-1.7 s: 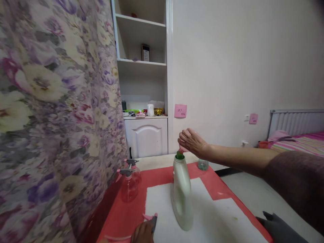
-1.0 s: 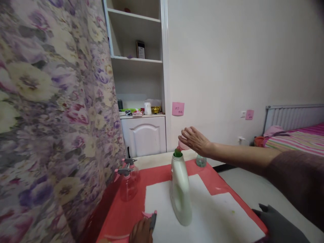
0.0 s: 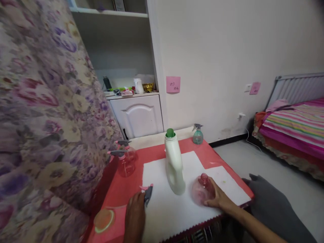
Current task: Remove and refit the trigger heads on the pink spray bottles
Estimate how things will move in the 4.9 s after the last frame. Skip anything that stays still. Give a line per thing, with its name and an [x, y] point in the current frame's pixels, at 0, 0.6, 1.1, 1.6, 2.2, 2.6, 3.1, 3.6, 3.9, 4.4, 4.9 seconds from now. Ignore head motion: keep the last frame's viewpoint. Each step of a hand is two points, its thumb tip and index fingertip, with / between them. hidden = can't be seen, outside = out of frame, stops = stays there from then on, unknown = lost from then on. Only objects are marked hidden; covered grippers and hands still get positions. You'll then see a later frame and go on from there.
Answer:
translucent pink spray bottle body: [201, 191] [202, 194] [203, 193] [202, 192] [203, 193] [204, 193] [204, 192] [212, 194] [213, 194] [210, 196] [209, 196]
gray and pink trigger head: [147, 193] [147, 188] [161, 185] [190, 172] [199, 172] [199, 174] [197, 172] [200, 173] [200, 175] [200, 174] [202, 173]
left hand: [139, 202]/[145, 193] [141, 200]/[145, 191] [175, 185]/[163, 180] [203, 177]/[188, 173] [207, 175]/[200, 173] [207, 178]/[200, 176] [206, 181]/[200, 176] [207, 183]/[203, 175] [204, 185]/[196, 173] [206, 191]/[200, 174] [204, 170]/[201, 175]
right hand: [205, 204]/[201, 177] [207, 210]/[201, 180] [208, 208]/[201, 179] [206, 209]/[200, 178] [205, 208]/[200, 178] [207, 207]/[201, 177] [207, 207]/[201, 177] [205, 182]/[202, 176] [204, 180]/[202, 179] [203, 183]/[203, 181] [202, 182]/[204, 181]

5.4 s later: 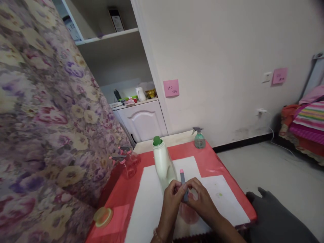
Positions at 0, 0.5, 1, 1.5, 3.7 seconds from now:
translucent pink spray bottle body: [189, 212] [189, 212] [189, 211] [190, 212] [185, 218]
gray and pink trigger head: [184, 186] [184, 186] [184, 186] [184, 186] [178, 198]
left hand: [187, 184]/[185, 190] [188, 185]/[184, 191] [188, 185]/[184, 192] [188, 184]/[184, 192] [190, 227]/[180, 200]
right hand: [184, 194]/[185, 192] [185, 197]/[185, 192] [184, 197]/[184, 192] [184, 197]/[186, 190] [188, 225]/[188, 204]

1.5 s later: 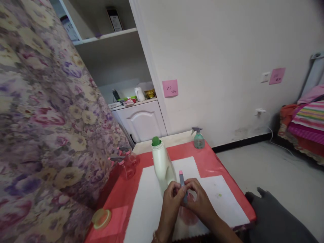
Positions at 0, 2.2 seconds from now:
translucent pink spray bottle body: [188, 213] [183, 219]
gray and pink trigger head: [183, 187] [177, 198]
left hand: [187, 185]/[183, 193] [189, 228]/[179, 200]
right hand: [183, 198]/[184, 191] [187, 226]/[187, 205]

